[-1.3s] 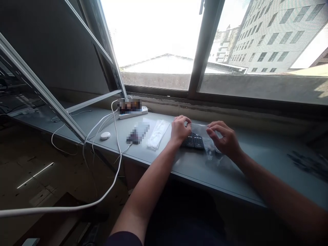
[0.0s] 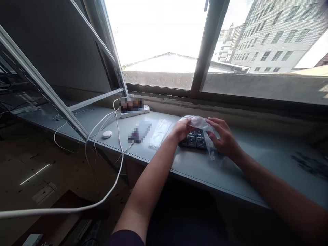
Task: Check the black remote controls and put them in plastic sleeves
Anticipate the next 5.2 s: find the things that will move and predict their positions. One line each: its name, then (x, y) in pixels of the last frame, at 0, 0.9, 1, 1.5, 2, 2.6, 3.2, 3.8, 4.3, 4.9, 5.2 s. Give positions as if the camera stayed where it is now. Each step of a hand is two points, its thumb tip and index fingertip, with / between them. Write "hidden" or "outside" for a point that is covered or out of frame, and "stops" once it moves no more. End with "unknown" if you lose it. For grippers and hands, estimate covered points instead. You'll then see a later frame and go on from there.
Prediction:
clear plastic sleeve: (197, 123) (190, 120) (192, 121) (190, 120) (189, 121) (190, 121) (192, 122) (192, 124) (192, 123) (191, 122) (186, 122)
left hand: (192, 118)/(194, 118) (194, 117)/(192, 117) (197, 119)/(195, 119) (199, 120)/(197, 120) (199, 120)/(197, 119) (192, 115)/(197, 119) (185, 114)/(191, 115) (171, 111)/(179, 111) (174, 110)/(178, 111) (189, 114)/(189, 111) (176, 111)/(175, 109)
right hand: (208, 132)/(204, 120) (206, 135)/(201, 127) (205, 135)/(200, 128) (205, 134)/(201, 124) (204, 136)/(200, 123) (204, 136)/(199, 128) (202, 140)/(197, 129) (202, 141)/(196, 132) stops

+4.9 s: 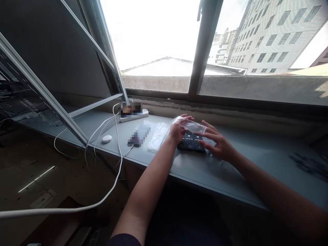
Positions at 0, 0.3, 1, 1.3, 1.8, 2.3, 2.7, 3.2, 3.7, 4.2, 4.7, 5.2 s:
clear plastic sleeve: (189, 125) (184, 125) (180, 122) (177, 122) stops
black remote control: (198, 141) (198, 141) (198, 141) (198, 140) (197, 139) (197, 138) (199, 134) (208, 126) (215, 123) (213, 127) (210, 128) (215, 128)
left hand: (187, 118)/(187, 114) (174, 115)/(173, 112) (179, 116)/(178, 113) (176, 116)/(175, 115) stops
right hand: (200, 142)/(193, 133) (201, 142)/(194, 135) (204, 135)/(201, 128) (200, 139)/(198, 137) (199, 138)/(197, 135) (193, 137)/(195, 132) (195, 132)/(197, 126) (206, 125)/(207, 128) (219, 119)/(206, 122) (214, 122)/(205, 124) stops

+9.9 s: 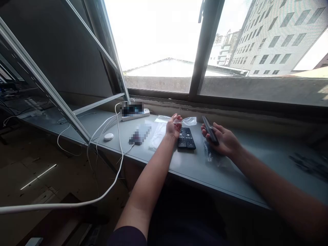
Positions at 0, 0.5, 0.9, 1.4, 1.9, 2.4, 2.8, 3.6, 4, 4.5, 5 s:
right hand: (213, 125)/(205, 123) (213, 124)/(210, 123) (207, 129)/(207, 124) (203, 132)/(205, 127) (202, 131)/(203, 126) (214, 122)/(210, 126) (211, 124)/(205, 123) (211, 125)/(208, 123) (206, 129)/(207, 124) (202, 130)/(207, 127) (202, 131)/(206, 126)

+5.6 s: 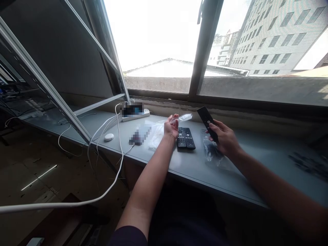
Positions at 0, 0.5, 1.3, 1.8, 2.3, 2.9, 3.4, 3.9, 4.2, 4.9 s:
clear plastic sleeve: (174, 120) (172, 119) (172, 120) (173, 119) (178, 119) (174, 116) (181, 113) (189, 115) (188, 115) (174, 118)
black remote control: (209, 124) (207, 121) (210, 122) (210, 122) (207, 123) (199, 123) (203, 120) (201, 120) (200, 120) (186, 120)
left hand: (173, 116)/(173, 114) (172, 119)/(167, 114) (175, 117)/(170, 112) (176, 116)/(173, 111) (188, 116)/(187, 115) (187, 114)/(186, 116) (186, 115)/(186, 119) (196, 120)/(194, 125) (192, 116)/(192, 122) (179, 113)/(182, 114)
right hand: (208, 125)/(210, 121) (209, 125)/(215, 122) (217, 120)/(219, 122) (218, 122)/(218, 123) (213, 122)/(215, 123) (211, 124)/(212, 124) (215, 123)/(218, 123) (214, 123)/(216, 124) (214, 123)/(216, 124) (209, 127)/(207, 123)

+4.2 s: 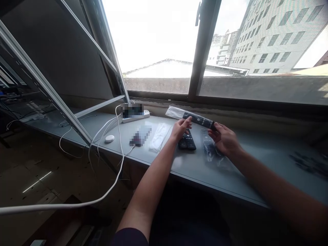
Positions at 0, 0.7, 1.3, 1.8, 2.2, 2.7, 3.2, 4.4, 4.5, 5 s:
clear plastic sleeve: (188, 115) (174, 119) (174, 119) (174, 117) (176, 121) (174, 121) (178, 122) (195, 136) (197, 137) (201, 139)
black remote control: (200, 120) (185, 121) (180, 121) (176, 119) (176, 121) (174, 121) (177, 122) (193, 132) (195, 132) (200, 135)
left hand: (192, 117)/(192, 123) (178, 114)/(182, 114) (187, 116)/(189, 117) (195, 122)/(196, 123) (197, 125)/(201, 128) (196, 123)/(201, 123) (195, 120)/(200, 122) (196, 121)/(182, 114) (197, 121)/(183, 114) (195, 120)/(196, 118)
right hand: (214, 123)/(216, 124) (209, 127)/(207, 123) (205, 128)/(200, 126) (203, 134)/(195, 137) (203, 133)/(196, 135) (203, 132)/(196, 127) (203, 133)/(195, 127) (202, 130)/(198, 123) (201, 131)/(197, 122) (204, 128)/(197, 130)

